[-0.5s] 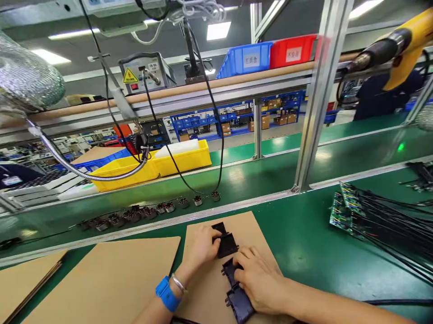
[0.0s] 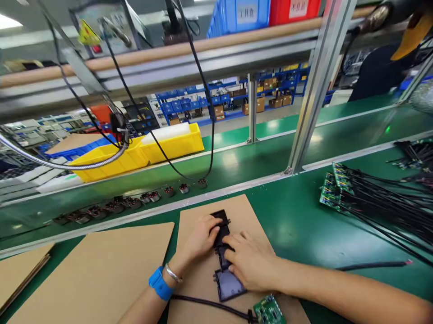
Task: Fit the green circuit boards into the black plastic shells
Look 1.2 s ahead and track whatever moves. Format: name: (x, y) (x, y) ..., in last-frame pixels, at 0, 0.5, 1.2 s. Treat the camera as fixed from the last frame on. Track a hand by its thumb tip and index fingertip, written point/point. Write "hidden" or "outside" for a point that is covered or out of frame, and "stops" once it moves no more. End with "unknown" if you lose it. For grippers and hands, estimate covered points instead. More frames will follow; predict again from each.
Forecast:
black plastic shell: (230, 284) (230, 284) (216, 275)
green circuit board with black cables: (269, 311) (250, 301) (231, 288)
left hand: (217, 230)/(223, 224) (252, 319)/(249, 299) (226, 303)/(224, 274)
right hand: (235, 272)/(232, 264) (270, 293)/(270, 301) (234, 283)/(233, 280)

